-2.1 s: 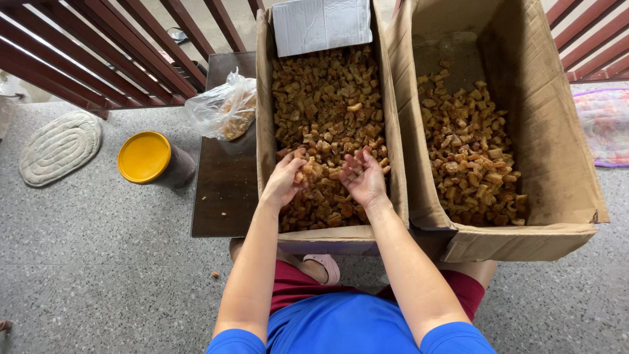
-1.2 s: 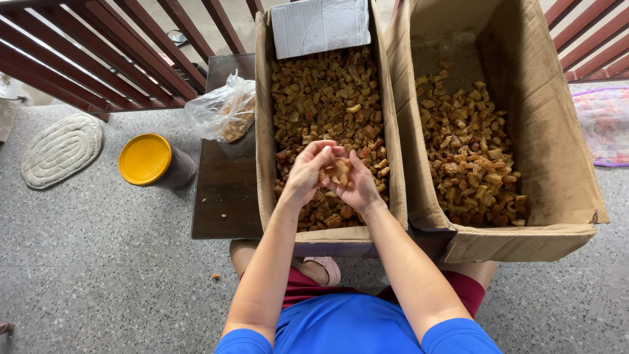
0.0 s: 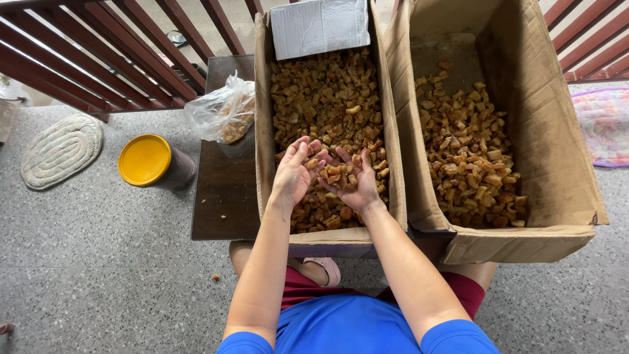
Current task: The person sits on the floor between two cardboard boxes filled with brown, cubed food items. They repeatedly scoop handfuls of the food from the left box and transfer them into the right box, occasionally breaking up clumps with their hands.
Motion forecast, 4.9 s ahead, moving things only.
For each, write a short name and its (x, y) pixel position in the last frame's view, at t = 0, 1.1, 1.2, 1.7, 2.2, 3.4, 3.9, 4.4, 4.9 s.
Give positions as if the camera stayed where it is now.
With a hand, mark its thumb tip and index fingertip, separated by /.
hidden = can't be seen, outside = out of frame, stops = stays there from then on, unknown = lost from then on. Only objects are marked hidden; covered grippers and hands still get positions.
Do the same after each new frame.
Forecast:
handful of brown food cubes: (340, 173) (353, 170) (353, 170) (340, 174) (339, 177) (348, 177) (346, 172) (338, 174) (334, 175)
left hand: (303, 144)/(309, 138) (317, 213)/(318, 186) (316, 205)/(314, 183) (323, 164)/(334, 156) (327, 161)/(334, 156) (346, 175)/(352, 146) (320, 159)/(322, 139) (325, 155)/(333, 152) (329, 157)/(327, 155)
right hand: (368, 151)/(337, 148) (375, 154)/(356, 154) (375, 153)/(355, 152) (364, 152)/(341, 158) (358, 150)/(331, 154) (371, 150)/(338, 152) (372, 148)/(342, 149) (344, 156)/(329, 158) (335, 162)/(327, 159)

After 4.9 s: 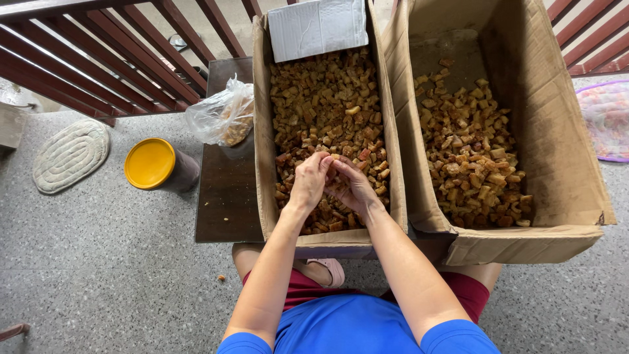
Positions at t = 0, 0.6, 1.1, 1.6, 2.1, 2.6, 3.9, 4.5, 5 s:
handful of brown food cubes: (335, 174) (348, 172) (371, 155) (481, 97) hidden hidden hidden hidden hidden
left hand: (330, 157)/(328, 154) (338, 164)/(343, 150) (293, 163)/(288, 155) (289, 160)/(287, 154) (332, 168)/(300, 150) (334, 199)/(328, 188) (338, 155)/(336, 142) (304, 160)/(305, 144) (338, 151)/(337, 130)
right hand: (336, 161)/(328, 158) (356, 153)/(342, 152) (381, 140)/(375, 137) (539, 64)/(519, 85) (362, 154)/(359, 158) (366, 156)/(361, 157) (361, 149)/(330, 150) (364, 152)/(344, 149) (366, 148)/(336, 151)

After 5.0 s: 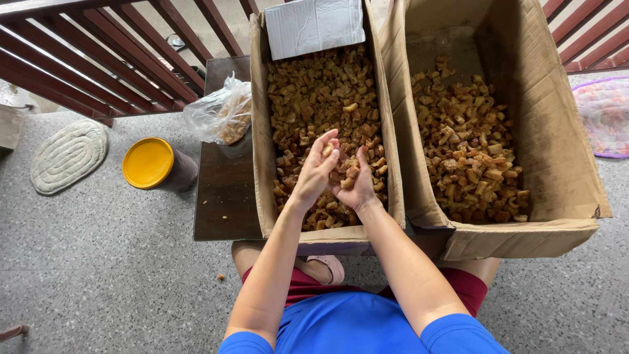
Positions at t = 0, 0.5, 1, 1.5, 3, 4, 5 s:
handful of brown food cubes: (347, 174) (363, 166) (367, 167) (351, 169) (344, 169) (356, 167) (350, 170)
left hand: (336, 150)/(335, 129) (314, 160)/(310, 151) (342, 222)/(341, 195) (301, 153)/(316, 165) (328, 144)/(335, 132) (325, 193)/(331, 179) (336, 146)/(336, 142)
right hand: (364, 147)/(334, 150) (374, 146)/(364, 147) (384, 151)/(372, 146) (370, 150)/(348, 143) (357, 154)/(335, 146) (373, 153)/(361, 146) (368, 147)/(348, 146)

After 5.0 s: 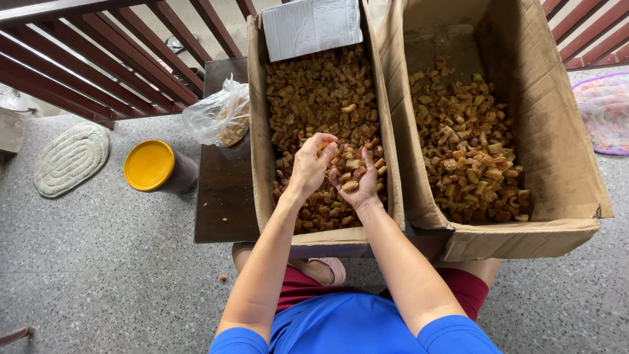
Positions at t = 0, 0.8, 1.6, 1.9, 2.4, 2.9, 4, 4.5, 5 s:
handful of brown food cubes: (349, 169) (370, 138) (354, 164) (347, 171) (341, 171) (341, 171) (450, 110) hidden hidden
left hand: (333, 145)/(334, 140) (371, 181)/(374, 155) (299, 173)/(302, 169) (310, 158)/(320, 155) (326, 147)/(322, 154) (315, 157)/(316, 136) (294, 166)/(291, 161) (329, 200)/(303, 177) (321, 204)/(321, 189)
right hand: (366, 146)/(346, 145) (384, 119)/(374, 114) (368, 145)/(357, 138) (361, 153)/(345, 144) (358, 152)/(336, 147) (357, 151)/(333, 150) (468, 91)/(444, 90) (387, 103)/(382, 108) (363, 159)/(362, 160)

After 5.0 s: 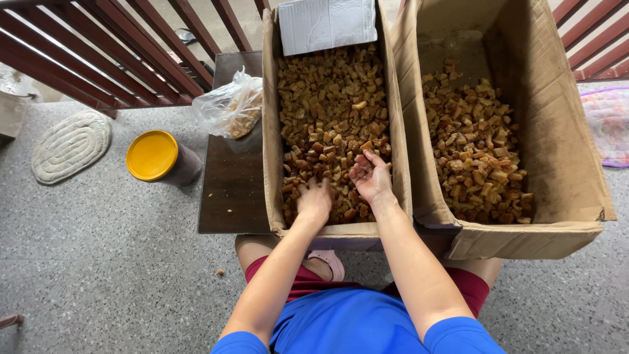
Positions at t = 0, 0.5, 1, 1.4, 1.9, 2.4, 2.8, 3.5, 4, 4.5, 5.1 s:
handful of brown food cubes: hidden (337, 171) (342, 168) (341, 169) (345, 169) (359, 165) (361, 167) (365, 165) (358, 162) (352, 163) (348, 164)
left hand: (325, 197)/(325, 181) (330, 157)/(337, 153) (305, 138)/(315, 138) (325, 144)/(337, 149) (342, 142)/(348, 155) (321, 189)/(294, 181) (337, 223)/(318, 185) (348, 217)/(351, 185) (299, 155)/(305, 144) (346, 156)/(339, 135) (295, 130)/(317, 133)
right hand: (369, 153)/(368, 154) (358, 146)/(338, 150) (350, 151)/(338, 146) (361, 142)/(333, 148) (363, 143)/(332, 149) (366, 145)/(358, 147) (374, 147)/(363, 150) (376, 148)/(366, 146) (374, 149)/(362, 140) (367, 144)/(347, 145) (370, 141)/(344, 140)

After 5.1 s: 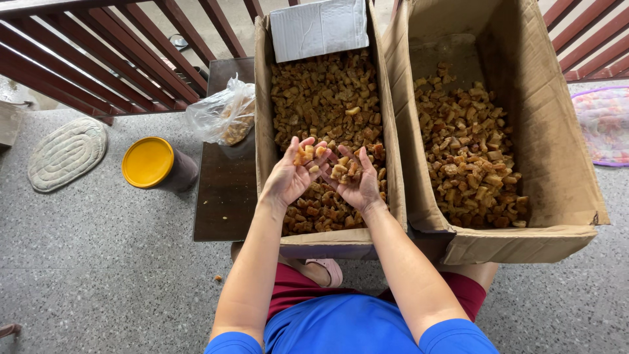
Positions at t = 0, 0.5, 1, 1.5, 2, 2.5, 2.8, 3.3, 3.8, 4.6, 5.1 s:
handful of brown food cubes: (345, 170) (348, 175) (356, 168) (367, 160) (476, 127) hidden hidden hidden hidden hidden hidden
handful of brown food cubes: hidden hidden hidden hidden hidden hidden hidden (309, 175) (327, 176) (323, 168) (322, 169)
left hand: (290, 138)/(312, 140) (350, 144)/(351, 150) (308, 169)/(304, 162) (307, 164)/(300, 151) (342, 144)/(315, 118) (341, 167)/(332, 142) (336, 173)/(337, 152) (303, 168)/(310, 157) (327, 161)/(332, 156) (317, 166)/(316, 158) (328, 171)/(323, 165)
right hand: (367, 147)/(340, 146) (360, 149)/(337, 150) (367, 149)/(353, 145) (382, 138)/(365, 138) (501, 101)/(494, 112) (376, 128)/(379, 122) (359, 152)/(362, 148) (358, 157)/(352, 156) (355, 155)/(334, 155) (350, 158)/(331, 157) (336, 161)/(328, 168)

